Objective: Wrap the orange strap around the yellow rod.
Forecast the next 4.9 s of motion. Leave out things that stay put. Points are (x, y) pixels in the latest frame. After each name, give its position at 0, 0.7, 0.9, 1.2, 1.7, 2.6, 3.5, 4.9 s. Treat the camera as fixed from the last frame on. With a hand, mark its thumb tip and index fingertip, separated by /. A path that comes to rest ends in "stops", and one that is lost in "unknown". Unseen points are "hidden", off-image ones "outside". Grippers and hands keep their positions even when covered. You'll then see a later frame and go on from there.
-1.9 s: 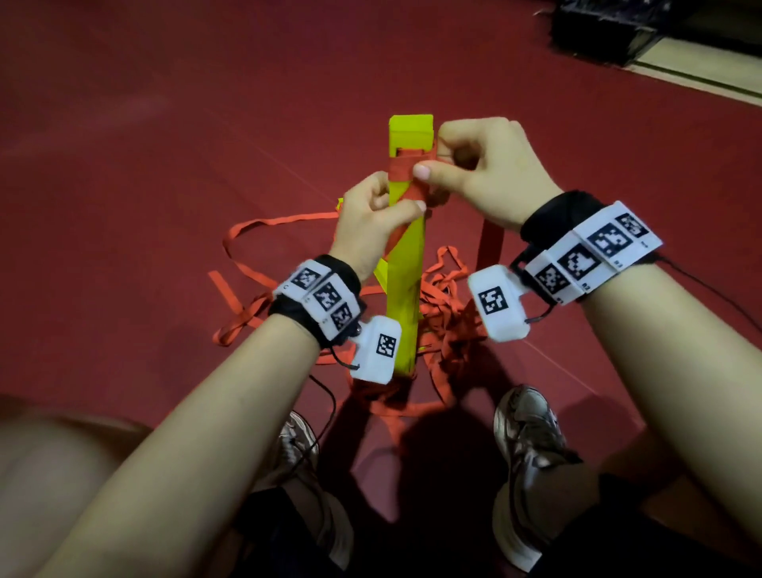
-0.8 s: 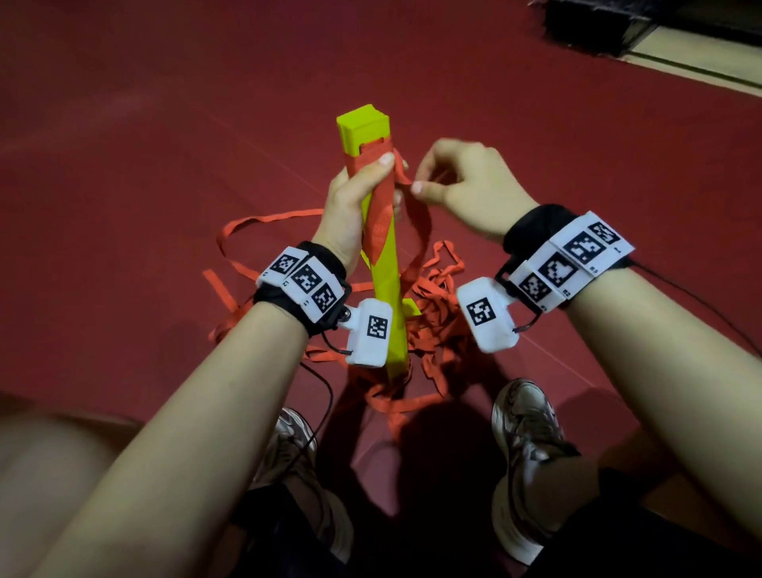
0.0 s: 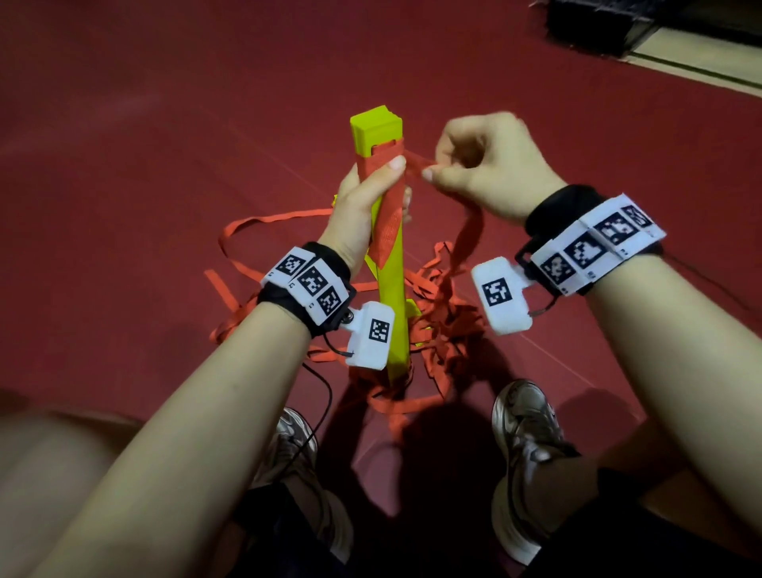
yellow rod (bundle of slats): (388, 247) (411, 253) (414, 254) (417, 248) (415, 247) (416, 242) (400, 247) (409, 254)
orange strap: (385, 167) (406, 169) (412, 167) (416, 162) (408, 163) (418, 149) (413, 168) (429, 165)
left hand: (406, 161)/(405, 172) (431, 202)/(409, 179) (456, 214)/(415, 177) (421, 207)/(423, 184) (423, 208)/(421, 200) (444, 192)/(415, 180) (427, 206)/(410, 187) (435, 214)/(410, 181)
right hand: (425, 172)/(445, 175) (384, 181)/(432, 171) (398, 178)/(441, 172) (410, 172)/(447, 168) (395, 177)/(434, 181) (430, 152)/(467, 178) (440, 180)/(435, 180) (416, 178)/(440, 184)

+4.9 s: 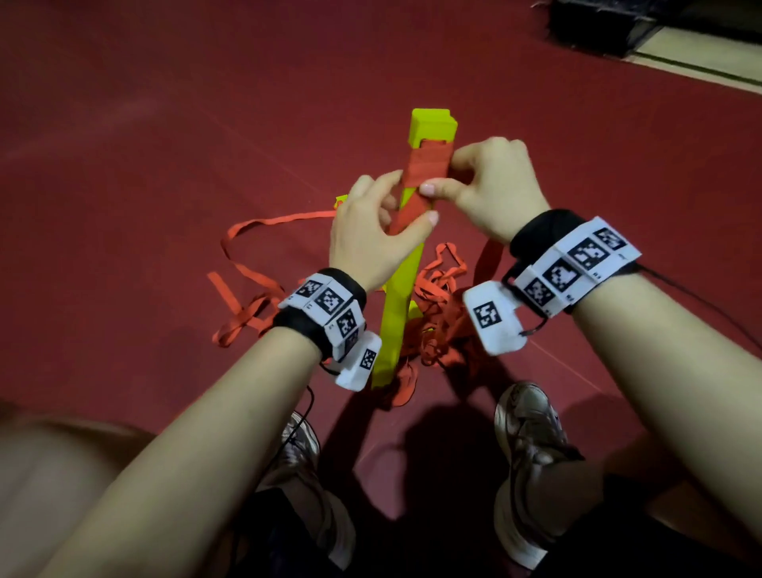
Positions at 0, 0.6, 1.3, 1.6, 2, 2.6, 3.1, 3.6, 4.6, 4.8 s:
yellow rod (bundle of slats): (408, 256) (399, 264) (401, 252) (408, 259) (411, 259) (411, 263) (414, 270) (423, 272) stops
orange strap: (429, 167) (410, 194) (400, 169) (405, 170) (417, 171) (418, 169) (412, 170) (416, 178) stops
left hand: (434, 216)/(410, 183) (412, 235)/(434, 226) (415, 214)/(403, 184) (416, 216)/(399, 188) (394, 184)/(409, 174) (407, 213)/(404, 195) (402, 224)/(397, 213) (440, 240)/(428, 209) (430, 237)/(441, 215) (442, 227)/(447, 208)
right hand: (415, 180)/(439, 186) (410, 203)/(423, 205) (410, 178)/(430, 211) (395, 191)/(448, 201) (413, 192)/(465, 196) (419, 190)/(459, 199) (390, 194)/(430, 209) (420, 206)/(432, 214) (426, 203)/(432, 208) (428, 197)/(429, 201)

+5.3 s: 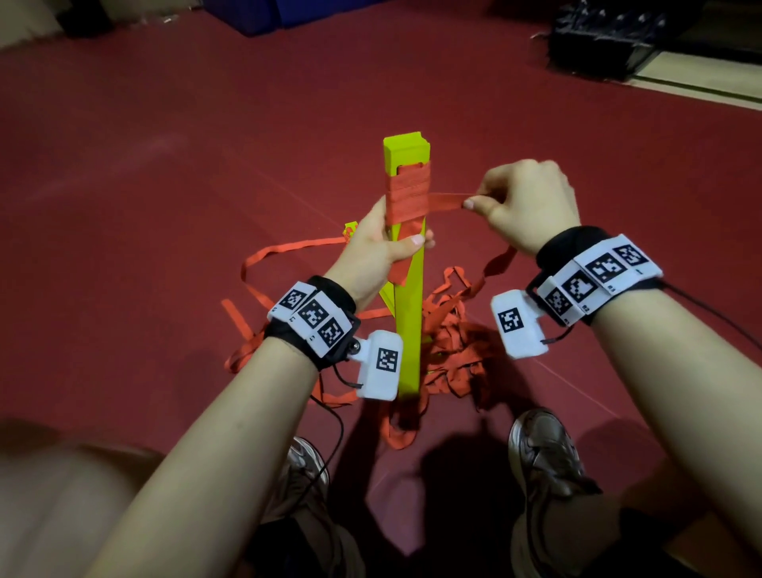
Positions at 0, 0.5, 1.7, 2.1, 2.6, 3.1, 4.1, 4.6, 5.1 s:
yellow rod (bundle of slats): (408, 274) (407, 259) (413, 285) (412, 296) (414, 304) (401, 301) (390, 288) (390, 297) (391, 321)
orange strap: (412, 197) (406, 183) (436, 225) (440, 239) (439, 235) (439, 231) (422, 251) (426, 252) (439, 254)
left hand: (418, 246)/(419, 213) (419, 230)/(414, 194) (423, 252)/(429, 223) (422, 261)/(433, 235) (425, 268)/(437, 245) (416, 266)/(426, 245) (399, 242)/(404, 226) (409, 258)/(418, 241) (418, 281)/(421, 267)
right hand: (462, 197)/(476, 198) (537, 187)/(542, 176) (443, 260)/(442, 251) (429, 316)/(424, 308) unknown

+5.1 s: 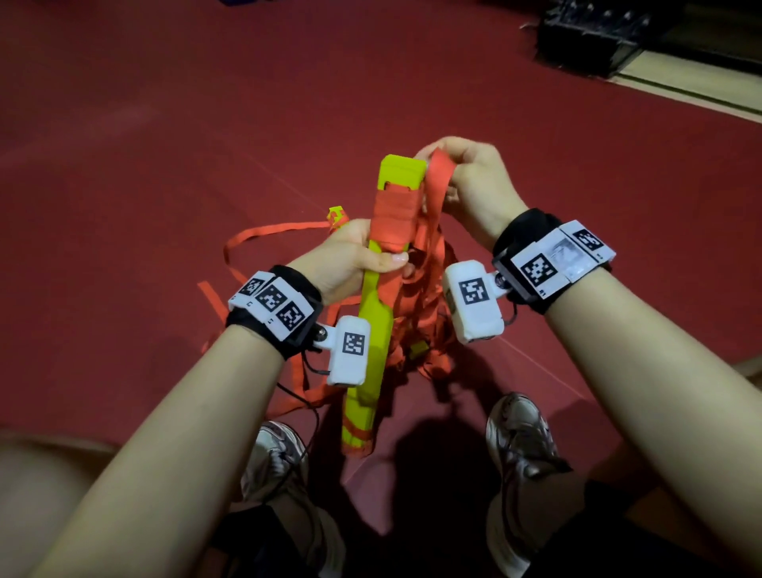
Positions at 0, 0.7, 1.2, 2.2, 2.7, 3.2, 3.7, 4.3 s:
yellow rod (bundle of slats): (379, 304) (375, 268) (376, 284) (365, 288) (368, 288) (374, 288) (368, 277) (365, 280)
orange strap: (429, 238) (413, 227) (418, 222) (394, 232) (400, 231) (411, 235) (396, 227) (402, 230)
left hand: (407, 265)/(410, 250) (387, 223)/(400, 196) (399, 253)/(403, 227) (387, 248)/(398, 225) (392, 250)/(401, 225) (398, 248)/(417, 221) (385, 233)/(395, 217) (383, 241)/(396, 219)
right hand: (422, 183)/(420, 174) (404, 297)/(409, 292) (461, 101)/(476, 141) (419, 280)/(427, 301) (525, 177)/(494, 226) (457, 147)/(420, 138) (405, 310)/(405, 309) (527, 167)/(504, 152)

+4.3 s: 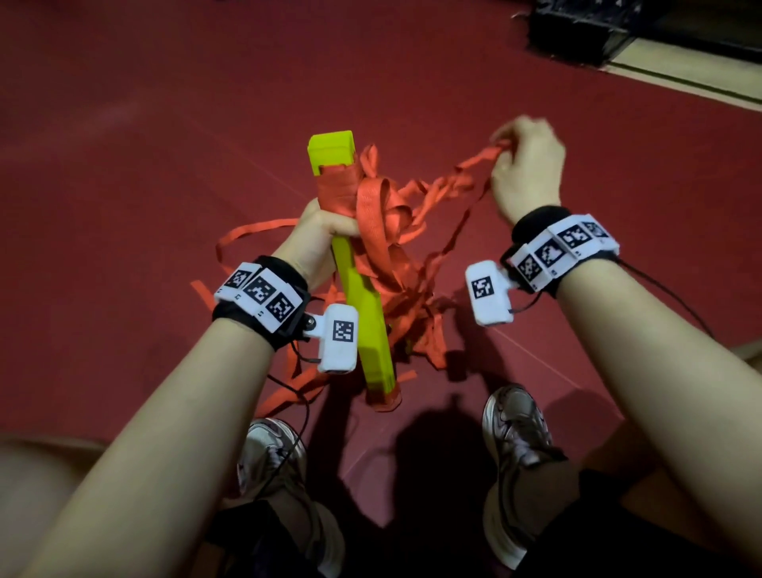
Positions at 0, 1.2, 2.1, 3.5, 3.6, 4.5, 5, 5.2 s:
yellow rod (bundle of slats): (356, 274) (364, 279) (352, 273) (339, 266) (342, 268) (374, 280) stops
orange strap: (393, 223) (391, 231) (386, 237) (372, 224) (379, 229) (407, 234) (398, 198) (374, 197)
left hand: (374, 235)/(386, 212) (384, 229)/(387, 213) (372, 226)/(381, 209) (360, 216)/(365, 192) (361, 221)/(369, 198) (401, 237)/(406, 211) (399, 233)/(404, 215) (405, 237)/(414, 212)
right hand: (517, 157)/(494, 142) (423, 223)/(415, 198) (499, 216)/(479, 240) (463, 316)/(470, 328) (470, 285)/(469, 292) (380, 209)/(366, 174) (450, 201)/(433, 181) (393, 195)/(376, 187)

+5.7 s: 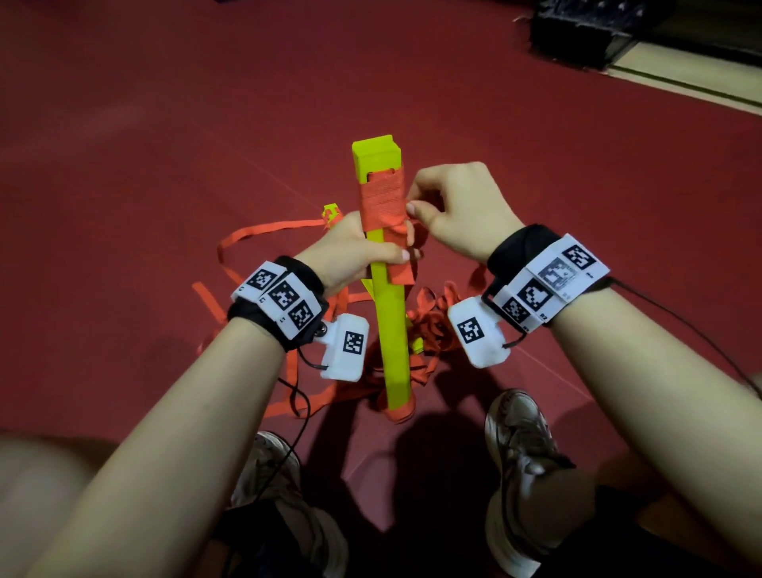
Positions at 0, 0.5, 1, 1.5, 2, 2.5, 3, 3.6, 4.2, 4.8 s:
yellow rod (bundle of slats): (388, 284) (393, 282) (413, 285) (403, 286) (431, 272) (423, 275) (432, 275) (411, 272) (417, 271) (433, 292)
orange strap: (386, 203) (392, 196) (417, 200) (391, 189) (437, 178) (417, 181) (427, 195) (396, 184) (412, 203) (447, 220)
left hand: (410, 261)/(414, 233) (405, 257)/(401, 244) (446, 249)/(430, 209) (401, 218)/(392, 208) (442, 239)/(439, 199) (413, 227)/(406, 225) (461, 259)/(448, 215) (409, 208)/(395, 197) (450, 254)/(446, 248) (471, 281)/(457, 279)
right hand: (410, 206)/(412, 210) (416, 216)/(423, 211) (415, 216)/(451, 211) (400, 208)/(411, 221) (438, 195)/(472, 209) (412, 205)/(440, 219) (424, 217)/(429, 214) (388, 214)/(427, 216) (419, 217)/(425, 211) (451, 214)/(436, 224)

